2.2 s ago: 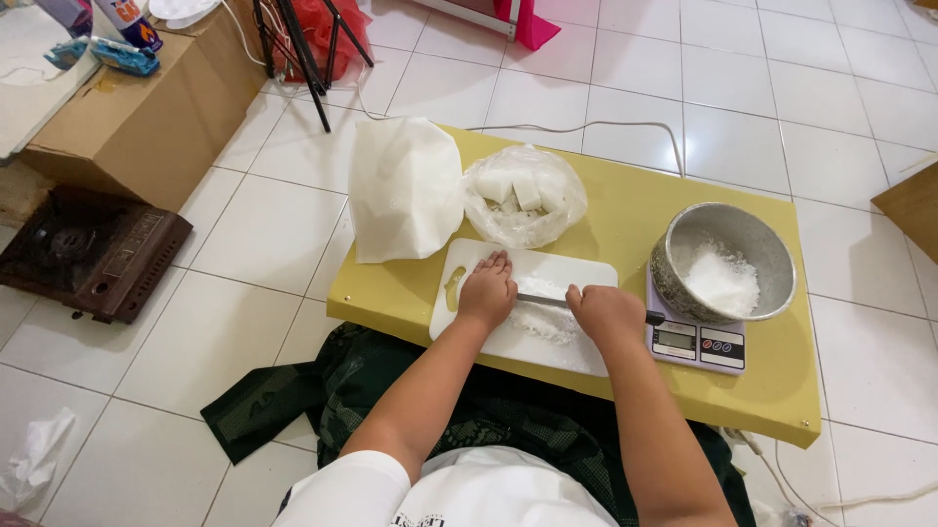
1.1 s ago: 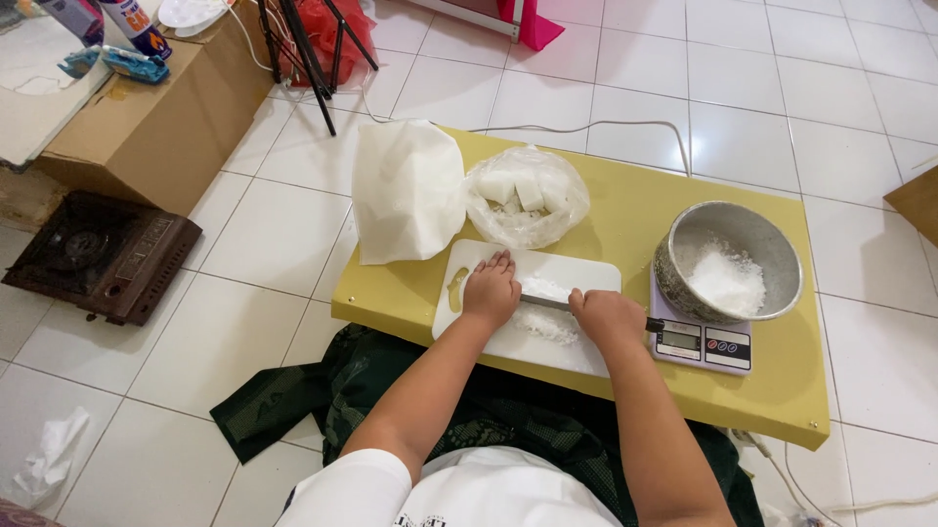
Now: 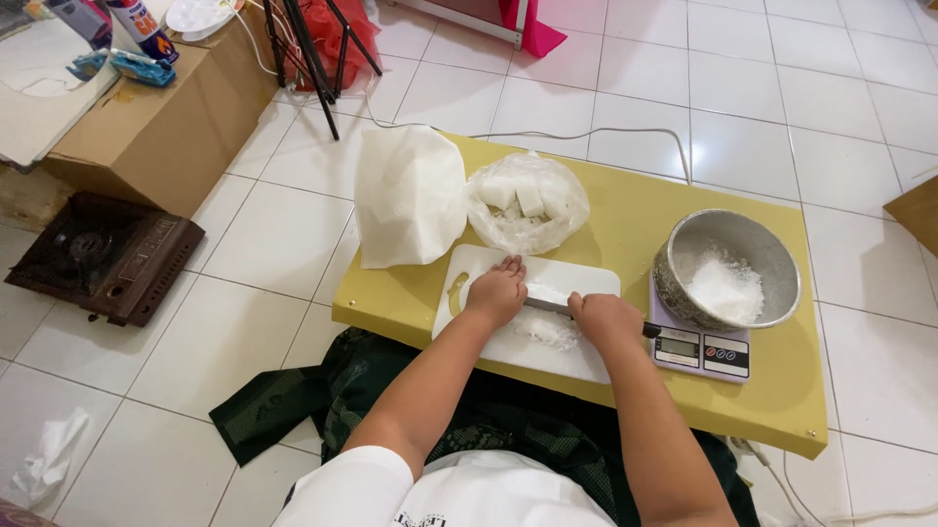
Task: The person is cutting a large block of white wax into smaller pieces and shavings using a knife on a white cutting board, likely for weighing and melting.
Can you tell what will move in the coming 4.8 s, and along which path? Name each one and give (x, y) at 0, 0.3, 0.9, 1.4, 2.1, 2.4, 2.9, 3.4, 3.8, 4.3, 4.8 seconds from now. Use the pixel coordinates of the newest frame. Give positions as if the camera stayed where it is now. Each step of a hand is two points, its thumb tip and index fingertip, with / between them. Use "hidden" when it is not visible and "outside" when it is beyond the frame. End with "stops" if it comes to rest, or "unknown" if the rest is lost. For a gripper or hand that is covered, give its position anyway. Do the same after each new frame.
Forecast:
right hand: (578, 297)/(585, 316) (576, 293)/(584, 310) (573, 298)/(583, 315) (572, 294)/(584, 310) (571, 296)/(582, 310) (571, 291)/(585, 307) (564, 296)/(578, 315) (563, 298)/(580, 321) (561, 298)/(578, 320) (566, 301)/(578, 322) (571, 278)/(589, 295)

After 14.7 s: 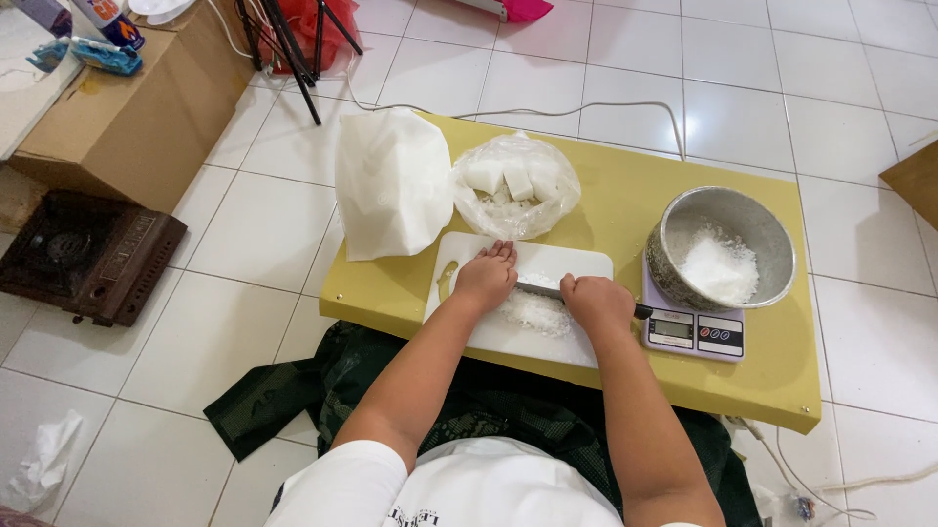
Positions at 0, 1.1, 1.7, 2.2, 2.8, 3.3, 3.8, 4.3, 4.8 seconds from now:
left hand: (511, 269)/(514, 253) (511, 270)/(514, 253) (505, 276)/(508, 261) (503, 286)/(506, 268) (507, 285)/(506, 266) (508, 286)/(507, 267) (508, 283)/(508, 265) (507, 282)/(507, 265) (510, 274)/(509, 256)
right hand: (570, 278)/(577, 295) (570, 280)/(577, 297) (566, 287)/(576, 306) (567, 291)/(576, 312) (568, 292)/(577, 311) (570, 294)/(577, 314) (569, 289)/(576, 309) (568, 287)/(578, 305) (572, 279)/(580, 298)

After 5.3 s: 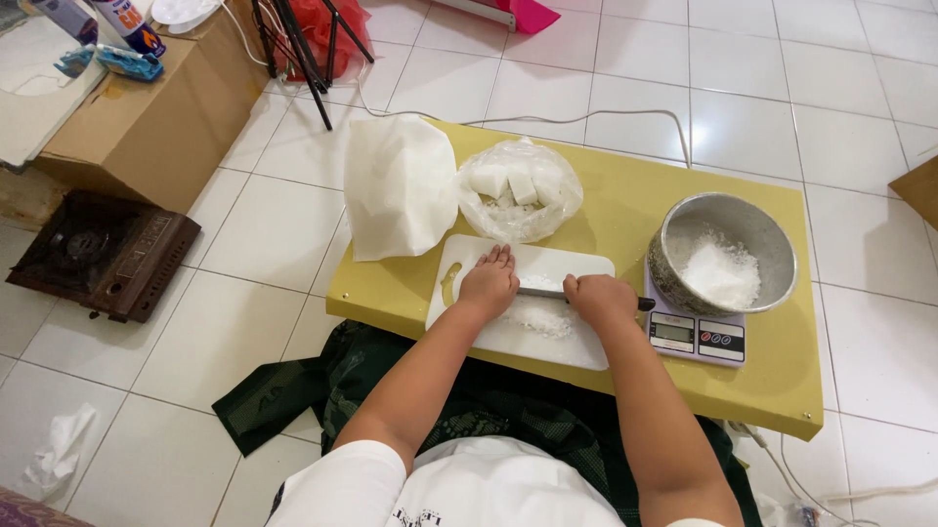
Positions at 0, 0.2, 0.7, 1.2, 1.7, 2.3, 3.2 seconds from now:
black-handled kitchen knife: (566, 296) (572, 287) (570, 289) (569, 307) (565, 313) (561, 329) (616, 314)
left hand: (513, 275)/(511, 259) (518, 269)/(517, 253) (516, 271)/(516, 255) (511, 286)/(511, 269) (509, 292)/(510, 273) (505, 302)/(505, 278) (531, 303)/(511, 279)
right hand: (571, 280)/(581, 297) (577, 272)/(586, 289) (573, 274)/(581, 292) (576, 290)/(583, 310) (567, 295)/(578, 313) (566, 312)/(575, 332) (622, 337)/(634, 339)

